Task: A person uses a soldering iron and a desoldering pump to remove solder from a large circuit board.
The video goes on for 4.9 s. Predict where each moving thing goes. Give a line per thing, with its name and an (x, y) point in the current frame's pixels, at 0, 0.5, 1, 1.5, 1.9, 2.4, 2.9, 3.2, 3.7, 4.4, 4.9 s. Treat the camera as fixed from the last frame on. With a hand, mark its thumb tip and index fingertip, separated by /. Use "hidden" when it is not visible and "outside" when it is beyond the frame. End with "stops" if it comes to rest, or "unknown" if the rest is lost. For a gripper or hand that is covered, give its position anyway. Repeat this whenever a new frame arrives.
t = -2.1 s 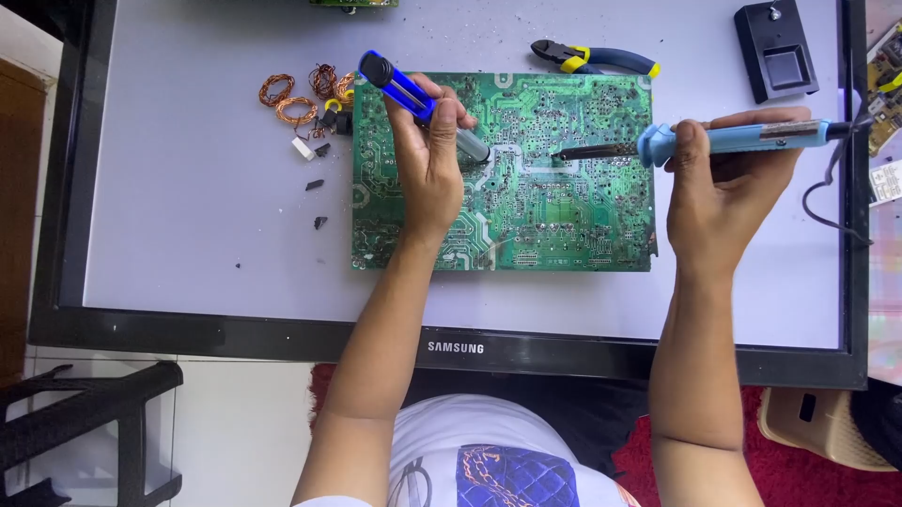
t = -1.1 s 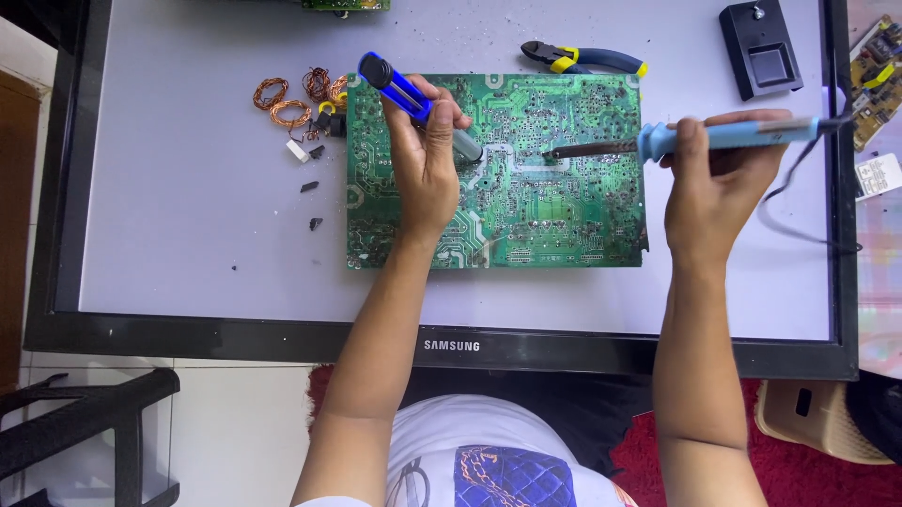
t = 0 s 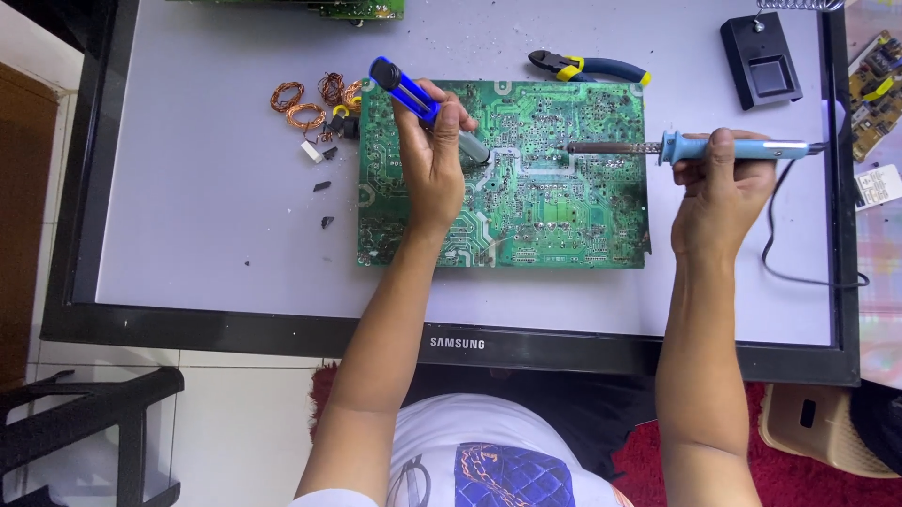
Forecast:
light blue soldering iron: (691, 148) (687, 155) (676, 178) (686, 161) (688, 137) (680, 100) (693, 134) (648, 210) (609, 235) (666, 167) (680, 101)
right hand: (724, 129)/(724, 141) (707, 138)/(728, 145) (670, 176)/(696, 165) (683, 149)/(708, 146) (698, 123)/(716, 127) (691, 80)/(710, 81) (700, 109)/(730, 112) (642, 206)/(686, 212) (594, 237)/(625, 245) (669, 160)/(700, 161) (687, 78)/(709, 71)

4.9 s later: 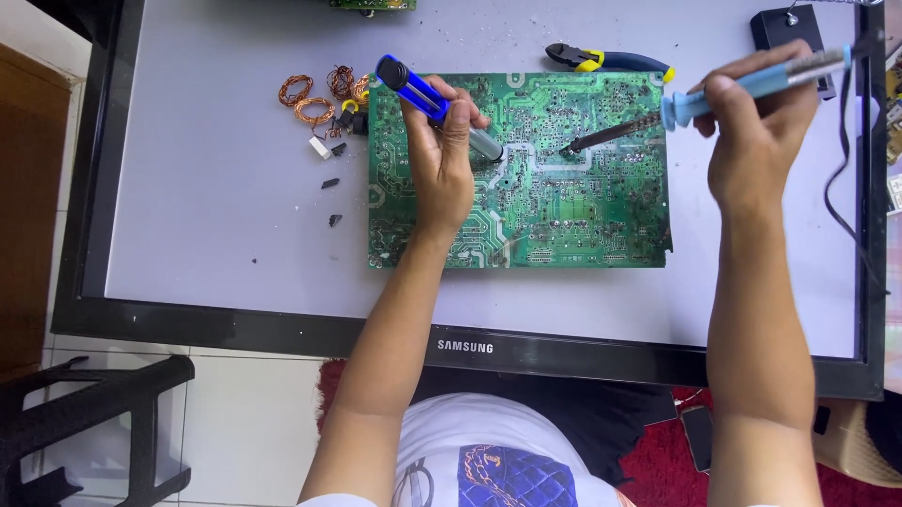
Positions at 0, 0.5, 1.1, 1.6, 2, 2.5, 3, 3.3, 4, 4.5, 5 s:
light blue soldering iron: (705, 103) (668, 54) (696, 62) (686, 68) (684, 71) (708, 96) (720, 97) (708, 92) (711, 116) stops
blue and silver desoldering pump: (443, 111) (443, 111) (444, 110) (445, 111) (451, 108) (523, 74) (510, 88) (504, 90) (503, 102) (524, 126) (516, 110)
left hand: (457, 106)/(454, 92) (458, 105)/(455, 94) (459, 106)/(456, 92) (459, 105)/(458, 94) (467, 104)/(467, 88) (550, 83)/(541, 52) (532, 94)/(523, 68) (527, 95)/(517, 68) (528, 102)/(538, 85) (528, 109)/(553, 140) (519, 102)/(555, 98)
right hand: (713, 78)/(738, 71) (673, 34)/(685, 37) (721, 18)/(749, 9) (703, 33)/(731, 32) (682, 50)/(704, 39) (719, 72)/(740, 80) (738, 66)/(758, 73) (722, 58)/(742, 69) (718, 94)/(745, 95) (716, 93)/(741, 94) (718, 100)/(745, 100)

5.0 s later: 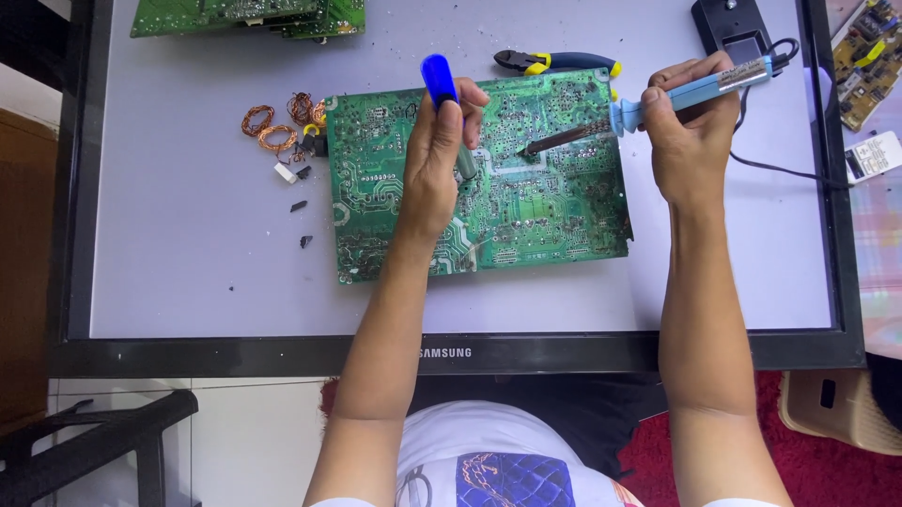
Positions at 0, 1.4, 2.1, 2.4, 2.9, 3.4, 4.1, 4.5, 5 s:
light blue soldering iron: (647, 108) (667, 103) (661, 108) (651, 109) (651, 112) (651, 123) (654, 127) stops
blue and silver desoldering pump: (450, 118) (445, 101) (404, 127) stops
left hand: (449, 112)/(486, 104) (463, 89)/(452, 70) (419, 118)/(404, 104) (426, 121)/(409, 107) (425, 120)/(412, 109) (422, 120)/(408, 106) (421, 121)/(408, 105) (417, 120)/(406, 106) (426, 121)/(410, 102)
right hand: (649, 89)/(674, 87) (686, 70)/(699, 82) (684, 77)/(691, 91) (672, 79)/(683, 92) (668, 84)/(684, 96) (674, 94)/(686, 107) (671, 101)/(689, 114) (663, 104)/(687, 106) (671, 104)/(687, 121)

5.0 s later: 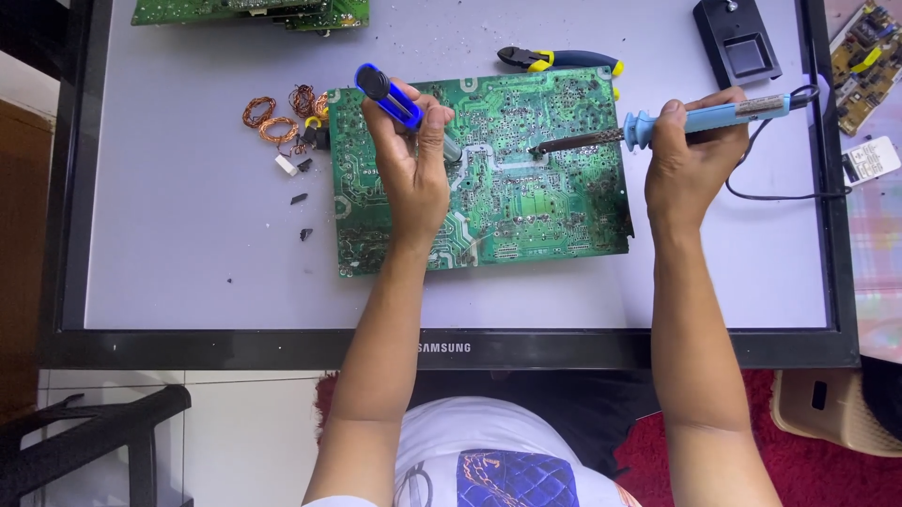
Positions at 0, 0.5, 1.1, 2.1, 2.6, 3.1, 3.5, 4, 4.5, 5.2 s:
light blue soldering iron: (660, 127) (658, 133) (654, 129) (661, 119) (675, 119) (657, 97) (636, 77) (657, 90) (653, 91) (689, 92)
blue and silver desoldering pump: (411, 117) (440, 134) (452, 123) (430, 120) (424, 119) (423, 118) (424, 116) (483, 99) (493, 102) (527, 108)
left hand: (432, 113)/(417, 94) (416, 138)/(458, 142) (456, 112)/(486, 112) (450, 116)/(451, 96) (447, 117)/(444, 97) (447, 118)/(444, 97) (450, 117)/(446, 96) (508, 106)/(496, 69) (518, 110)/(509, 74) (549, 116)/(544, 93)
right hand: (674, 102)/(690, 119) (664, 108)/(683, 120) (663, 103)/(679, 120) (677, 92)/(689, 115) (703, 91)/(707, 110) (662, 67)/(677, 78) (633, 55)/(658, 69) (662, 62)/(673, 81) (659, 65)/(666, 88) (709, 60)/(715, 81)

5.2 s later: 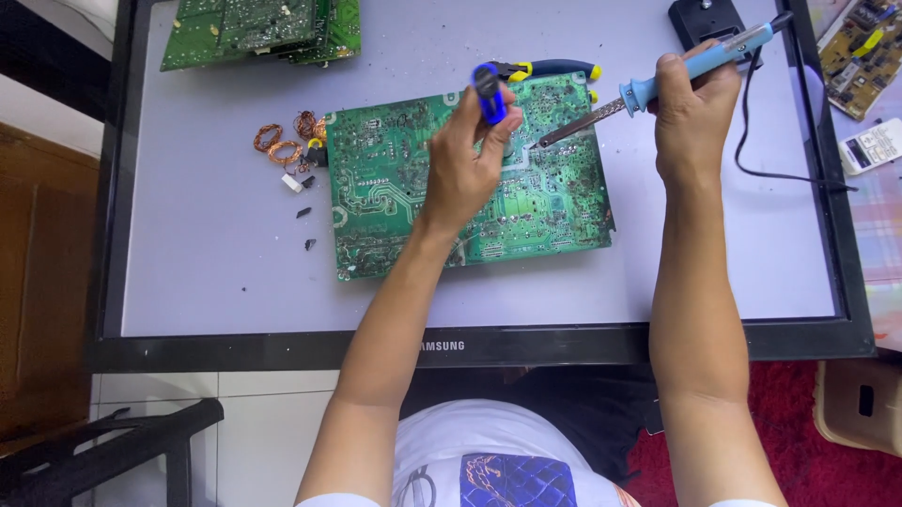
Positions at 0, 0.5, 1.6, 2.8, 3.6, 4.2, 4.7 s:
light blue soldering iron: (654, 87) (622, 102) (630, 117) (632, 113) (635, 96) (573, 59) (530, 95)
blue and silver desoldering pump: (493, 113) (409, 130) (428, 136) (404, 125) (372, 135) (387, 150) (389, 150)
left hand: (514, 118)/(508, 98) (428, 122)/(423, 111) (422, 128)/(458, 138) (402, 119)/(426, 120) (380, 123)/(377, 110) (371, 125)/(374, 121) (371, 125)/(374, 121)
right hand: (669, 55)/(677, 75) (623, 71)/(633, 90) (639, 87)/(650, 115) (638, 85)/(649, 109) (648, 63)/(654, 81) (571, 29)/(585, 48) (509, 101)/(523, 99)

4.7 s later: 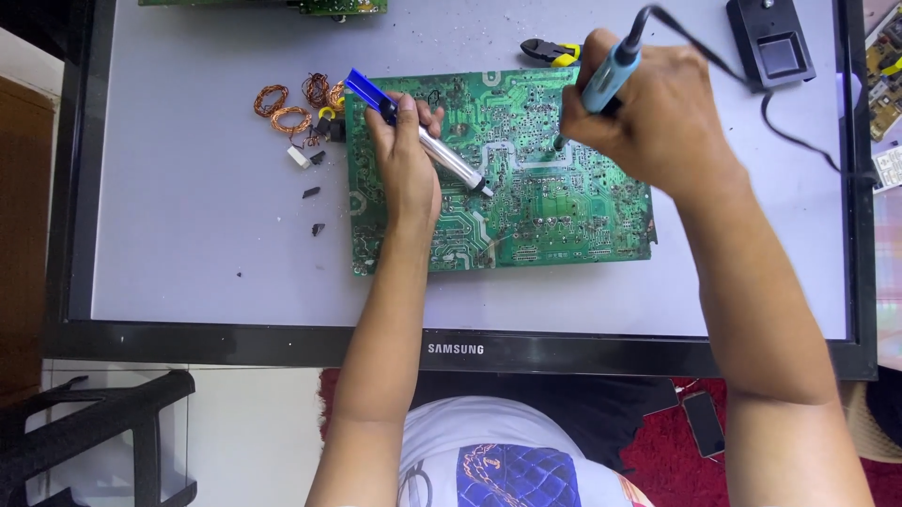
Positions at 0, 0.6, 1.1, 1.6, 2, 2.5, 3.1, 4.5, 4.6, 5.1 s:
light blue soldering iron: (599, 92) (690, 107) (683, 103) (677, 100) (677, 98) (671, 90) (682, 106) (674, 96) stops
right hand: (572, 95)/(590, 96) (710, 72)/(719, 96) (697, 68)/(708, 95) (685, 68)/(701, 95) (685, 67)/(702, 92) (667, 64)/(688, 91) (667, 58)/(701, 73) (706, 24)/(709, 73) (698, 23)/(703, 70) (700, 26)/(706, 84)

